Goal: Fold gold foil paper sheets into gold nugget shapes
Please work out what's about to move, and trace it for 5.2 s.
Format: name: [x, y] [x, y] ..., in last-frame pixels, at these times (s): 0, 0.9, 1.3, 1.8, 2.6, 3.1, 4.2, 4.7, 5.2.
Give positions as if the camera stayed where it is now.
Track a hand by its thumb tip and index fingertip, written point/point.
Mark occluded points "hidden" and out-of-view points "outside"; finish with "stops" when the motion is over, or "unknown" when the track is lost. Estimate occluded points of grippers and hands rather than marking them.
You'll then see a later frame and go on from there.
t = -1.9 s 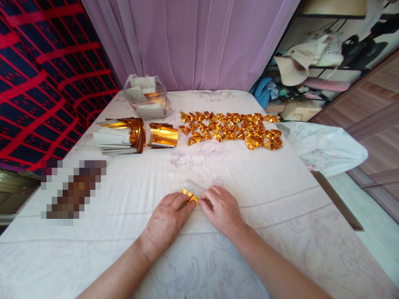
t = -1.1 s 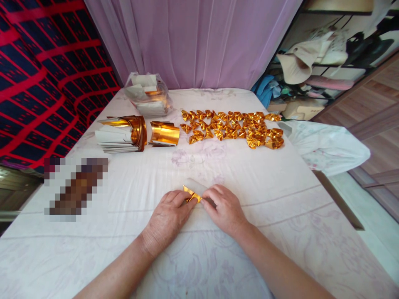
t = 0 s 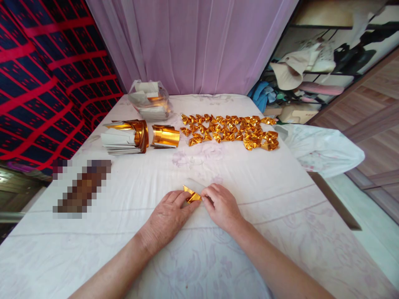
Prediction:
gold foil paper sheet: [194, 192] [193, 191] [192, 191] [193, 191] [194, 192] [193, 192] [194, 200] stops
left hand: [186, 209]/[199, 202] [186, 213]/[192, 202] [186, 212]/[192, 203] [186, 208]/[191, 206] [185, 209]/[190, 204] [186, 207]/[192, 200] [191, 203]/[193, 198] [192, 200]/[193, 198] [190, 199]/[192, 199]
right hand: [205, 196]/[202, 199] [204, 198]/[197, 198] [201, 203]/[193, 200] [204, 205]/[196, 204] [209, 206]/[202, 201] [199, 204]/[196, 203] [202, 203]/[199, 199] [203, 199]/[199, 198] [203, 198]/[201, 200]

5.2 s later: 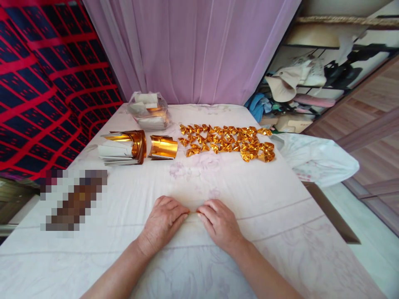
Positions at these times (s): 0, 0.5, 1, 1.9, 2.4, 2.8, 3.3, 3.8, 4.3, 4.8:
gold foil paper sheet: [193, 213] [193, 204] [191, 205] [193, 205] [193, 206] [193, 207] [192, 210] [192, 212] [192, 212] [193, 206]
left hand: [187, 213]/[189, 213] [186, 207]/[184, 208] [186, 208]/[184, 206] [188, 209]/[191, 205] [182, 209]/[189, 205] [183, 213]/[188, 205] [182, 213]/[182, 215] [182, 218]/[183, 217] [183, 219]/[186, 214] [189, 220]/[193, 210]
right hand: [201, 212]/[198, 214] [199, 204]/[200, 209] [200, 203]/[201, 206] [198, 207]/[200, 207] [211, 207]/[204, 207] [204, 209]/[202, 209] [203, 209]/[199, 210] [202, 207]/[198, 210] [202, 207]/[198, 209] [202, 211]/[200, 214]

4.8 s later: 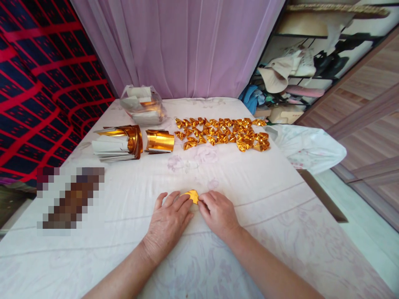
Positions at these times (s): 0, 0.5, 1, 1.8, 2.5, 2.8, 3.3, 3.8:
gold foil paper sheet: [193, 197] [193, 197] [188, 198] [188, 195] [187, 195] stops
left hand: [190, 211]/[193, 201] [188, 208]/[191, 200] [190, 208]/[185, 185] [183, 200]/[185, 196] [187, 204]/[186, 201] [184, 201]/[185, 198] stops
right hand: [202, 201]/[199, 204] [206, 199]/[198, 198] [200, 206]/[190, 199] [200, 205]/[192, 201] [201, 206]/[190, 199] [199, 200]/[190, 199] [193, 203]/[188, 202] [189, 198]/[190, 201]

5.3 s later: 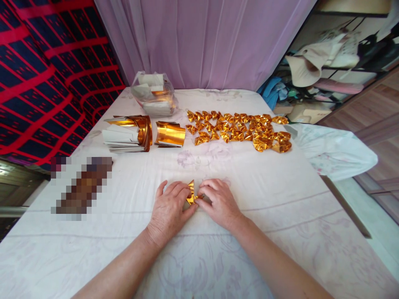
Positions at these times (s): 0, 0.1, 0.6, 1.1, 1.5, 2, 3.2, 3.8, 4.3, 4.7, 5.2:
left hand: [193, 202]/[193, 196] [193, 201]/[193, 197] [193, 202]/[192, 198] [182, 201]/[191, 195] [184, 200]/[189, 203] [183, 194]/[192, 191] [187, 198]/[187, 198] [191, 208]/[190, 208] [192, 211]/[191, 210] [193, 207]/[191, 207] [192, 210]/[198, 206]
right hand: [197, 198]/[198, 197] [197, 197]/[198, 196] [206, 189]/[201, 190] [214, 192]/[201, 186] [211, 193]/[202, 193] [212, 192]/[201, 194] [204, 202]/[197, 202] [201, 209]/[198, 210] [201, 203]/[199, 206] stops

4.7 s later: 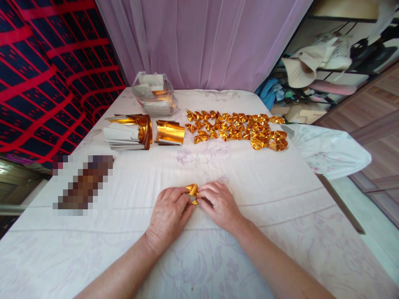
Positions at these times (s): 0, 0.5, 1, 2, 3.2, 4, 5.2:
left hand: [192, 203]/[190, 204] [191, 205]/[197, 202] [192, 204]/[196, 201] [192, 204]/[196, 201] [172, 204]/[185, 196] [181, 201]/[187, 196] [185, 194]/[187, 193]

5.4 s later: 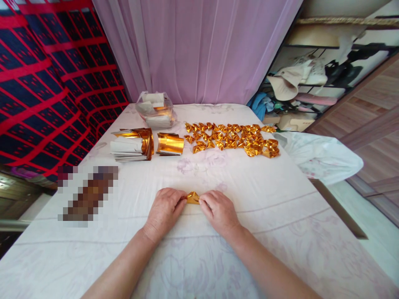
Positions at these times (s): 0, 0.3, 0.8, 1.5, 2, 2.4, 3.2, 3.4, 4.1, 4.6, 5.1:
left hand: [185, 200]/[187, 199] [186, 199]/[188, 198] [186, 199]/[187, 198] [185, 200]/[193, 196] [184, 199]/[193, 195] [186, 198]/[193, 194] [183, 196]/[191, 193] [184, 198]/[192, 194] [180, 201]/[192, 194] [171, 209]/[186, 199] [167, 212]/[184, 200]
right hand: [203, 199]/[200, 204] [203, 198]/[201, 203] [200, 198]/[202, 203] [199, 200]/[195, 197] [206, 205]/[198, 200] [197, 210]/[192, 201] [200, 214]/[198, 209] [199, 214]/[196, 207] [203, 215]/[197, 209] [207, 215]/[199, 209] [207, 214]/[200, 210]

